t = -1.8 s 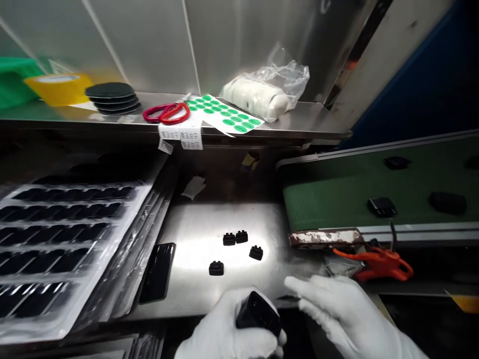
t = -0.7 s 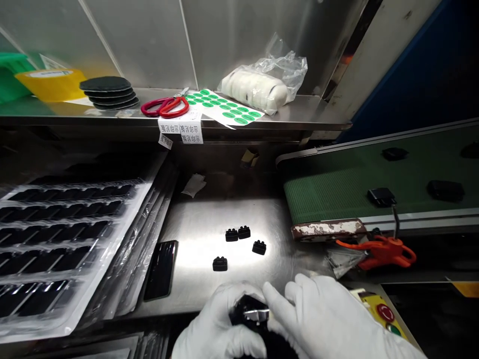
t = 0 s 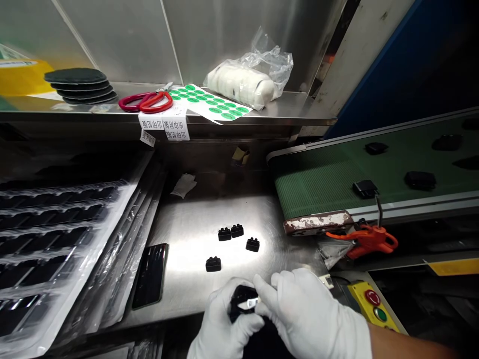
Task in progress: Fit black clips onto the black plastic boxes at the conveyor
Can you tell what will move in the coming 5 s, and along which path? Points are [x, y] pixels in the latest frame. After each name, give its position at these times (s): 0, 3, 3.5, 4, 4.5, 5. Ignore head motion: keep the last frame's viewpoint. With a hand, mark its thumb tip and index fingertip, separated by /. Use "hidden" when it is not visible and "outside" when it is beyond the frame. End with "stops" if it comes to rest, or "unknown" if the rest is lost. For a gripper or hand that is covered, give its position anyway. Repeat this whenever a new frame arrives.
slim metal trimming knife: [251, 303] [289, 250] stops
black notched plastic housing: [225, 233] [225, 233] [225, 233] [225, 233] [225, 233] [223, 247]
black notched plastic housing: [237, 230] [237, 230] [237, 230] [237, 230] [237, 230] [255, 239]
right hand: [265, 305]/[257, 287] outside unknown

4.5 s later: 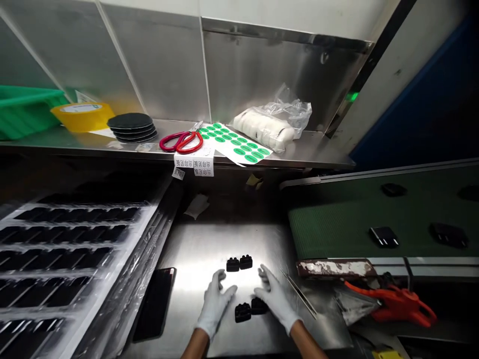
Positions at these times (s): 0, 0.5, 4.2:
black notched plastic housing: [233, 264] [236, 284] [256, 319]
black notched plastic housing: [245, 262] [268, 280] [264, 269]
left hand: [236, 287]/[229, 270] [253, 284]/[245, 268] [256, 303]/[266, 304]
right hand: [254, 287]/[258, 267] [272, 275]/[269, 265] [278, 276]/[277, 262]

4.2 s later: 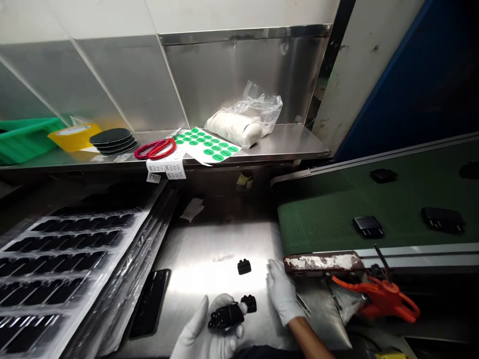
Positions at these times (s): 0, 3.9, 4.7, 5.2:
slim metal trimming knife: [301, 301] [270, 302] [295, 310] [295, 310]
black notched plastic housing: [226, 317] [197, 297] [229, 268] [229, 268]
left hand: [216, 300]/[229, 302] [205, 288]/[207, 296] [223, 278]/[225, 281] [238, 310]/[230, 295]
right hand: [266, 275]/[266, 261] [274, 308]/[276, 316] [261, 302]/[257, 281] [249, 304]/[248, 288]

